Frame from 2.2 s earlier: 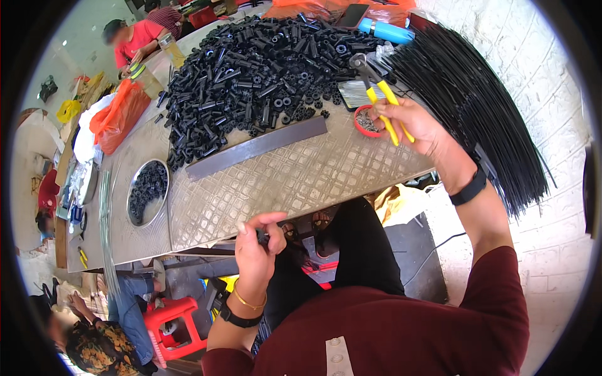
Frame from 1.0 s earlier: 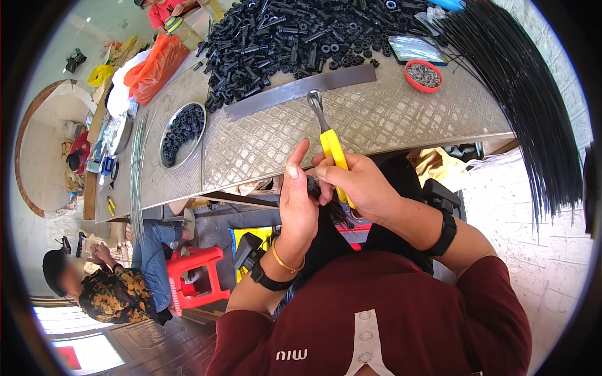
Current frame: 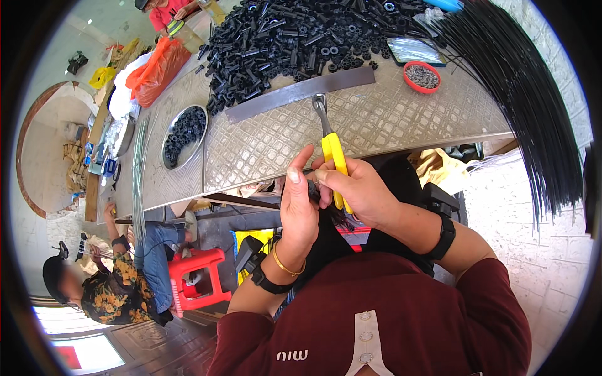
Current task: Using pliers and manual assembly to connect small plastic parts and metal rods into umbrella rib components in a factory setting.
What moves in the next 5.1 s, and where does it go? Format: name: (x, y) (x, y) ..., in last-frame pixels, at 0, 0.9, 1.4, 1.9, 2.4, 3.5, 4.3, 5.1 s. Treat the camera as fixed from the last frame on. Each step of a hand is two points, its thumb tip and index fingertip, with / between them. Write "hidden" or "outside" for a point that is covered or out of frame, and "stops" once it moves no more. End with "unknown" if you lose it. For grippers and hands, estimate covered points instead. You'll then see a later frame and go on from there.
yellow-handled pliers: (330, 146) (324, 148) (310, 155) (338, 190) (330, 181) (339, 186) (400, 103) (402, 111)
black umbrella rib assembly with plastic hub: (315, 194) (316, 198) (307, 199) (293, 194) (288, 194) (289, 201) hidden (242, 288)
left hand: (291, 170)/(310, 149) (293, 172)/(312, 149) (280, 167)/(310, 147) (271, 166)/(318, 175) (264, 170)/(309, 172) (267, 176)/(313, 179) unknown
right hand: (322, 174)/(312, 173) (320, 185)/(314, 175) (316, 195)/(317, 171) (374, 200)/(370, 191) (365, 181)/(357, 163) (374, 189)/(367, 180) (419, 107)/(413, 94) (436, 132)/(425, 118)

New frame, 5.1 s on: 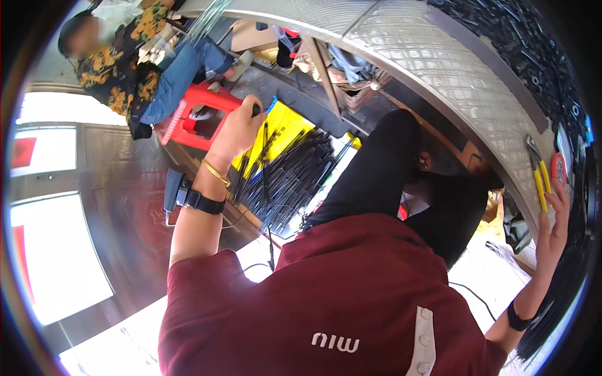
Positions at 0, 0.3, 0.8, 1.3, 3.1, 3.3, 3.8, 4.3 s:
left hand: (264, 116)/(258, 110) (252, 150)/(245, 138) (496, 103)/(494, 100) (518, 91)/(517, 91) (474, 80)/(474, 80) (491, 81)/(492, 80) unknown
right hand: (545, 213)/(548, 197) (528, 213)/(540, 198) (580, 248)/(580, 249) unknown

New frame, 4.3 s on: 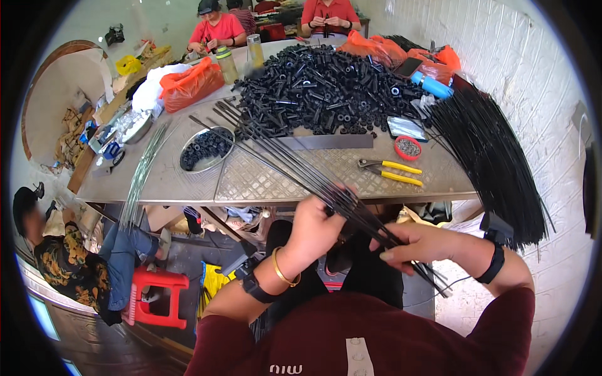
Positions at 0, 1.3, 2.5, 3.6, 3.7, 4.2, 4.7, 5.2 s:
bunch of black umbrella ribs: (334, 197) (358, 233) (334, 183) (311, 174) (311, 173) (315, 156) (335, 148) (319, 143)
left hand: (348, 212)/(351, 197) (347, 220)/(367, 221) (338, 201)/(344, 201) (320, 206)/(325, 172) (315, 205)/(321, 169) (321, 175)/(327, 152) (305, 160)/(313, 145) (310, 144)/(316, 134)
right hand: (384, 257)/(375, 250) (376, 248)/(359, 275) (349, 80)/(341, 96) (320, 206)/(305, 197) (319, 205)/(305, 196) (306, 190)/(297, 173) (401, 131)/(402, 126) (409, 126)/(411, 126)

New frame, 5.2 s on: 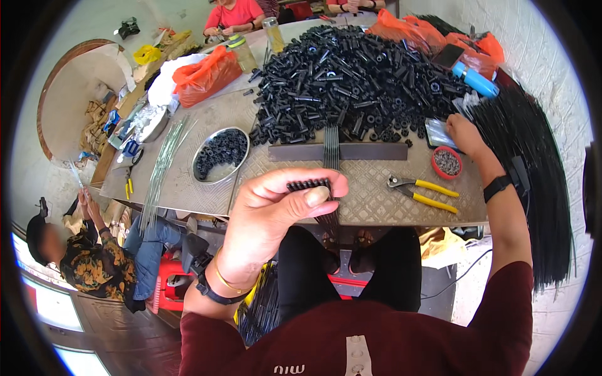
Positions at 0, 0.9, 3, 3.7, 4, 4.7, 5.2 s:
bunch of black umbrella ribs: (330, 188) (318, 215) (315, 204) (325, 194) (328, 186) (328, 207) (330, 203)
thin silver wire: (442, 133) (354, 234) (320, 218) (302, 211) (290, 207) (254, 257) (258, 267)
left hand: (318, 192)/(328, 171) (325, 249)/(336, 227) (329, 236)/(346, 206) (269, 214)/(313, 180) (306, 247)/(305, 183) (337, 231)/(342, 191) (338, 231)/(339, 186)
right hand: (449, 126)/(451, 126) (392, 238)/(367, 232) (342, 251)/(350, 223) (316, 234)/(303, 199) (314, 233)/(313, 219) (424, 141)/(425, 135) (447, 133)/(451, 133)

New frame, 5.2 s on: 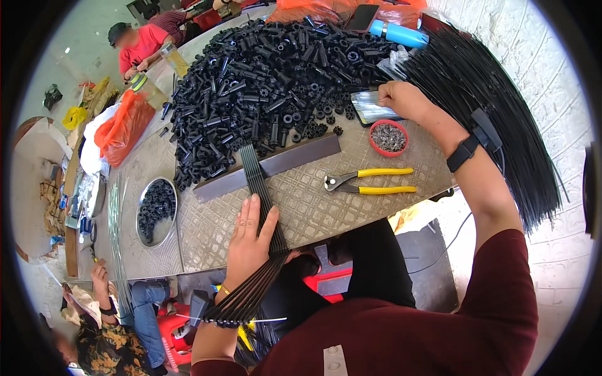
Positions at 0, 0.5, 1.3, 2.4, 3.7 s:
thin silver wire: (229, 321) (272, 301) (288, 319) hidden (219, 302)
thin silver wire: (373, 97) (311, 118) (264, 139) (243, 146) (246, 145)
right hand: (381, 103)/(385, 101) (330, 114)/(333, 111) (283, 138)/(272, 136) (257, 139)/(252, 132) (386, 103)/(386, 100)

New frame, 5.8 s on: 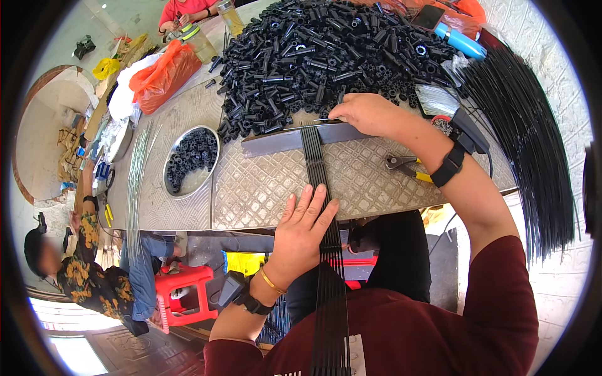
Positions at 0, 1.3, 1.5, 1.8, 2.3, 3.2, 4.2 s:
bunch of black umbrella ribs: hidden hidden (330, 240) (332, 241) (332, 228) (540, 306) (328, 277)
thin silver wire: (325, 120) (315, 126) (306, 126) (306, 126) (312, 121) hidden hidden
right hand: (343, 119)/(333, 118) (325, 121)/(321, 119) (318, 120)/(312, 116) (318, 108)/(311, 95) (341, 269)/(332, 261) unknown

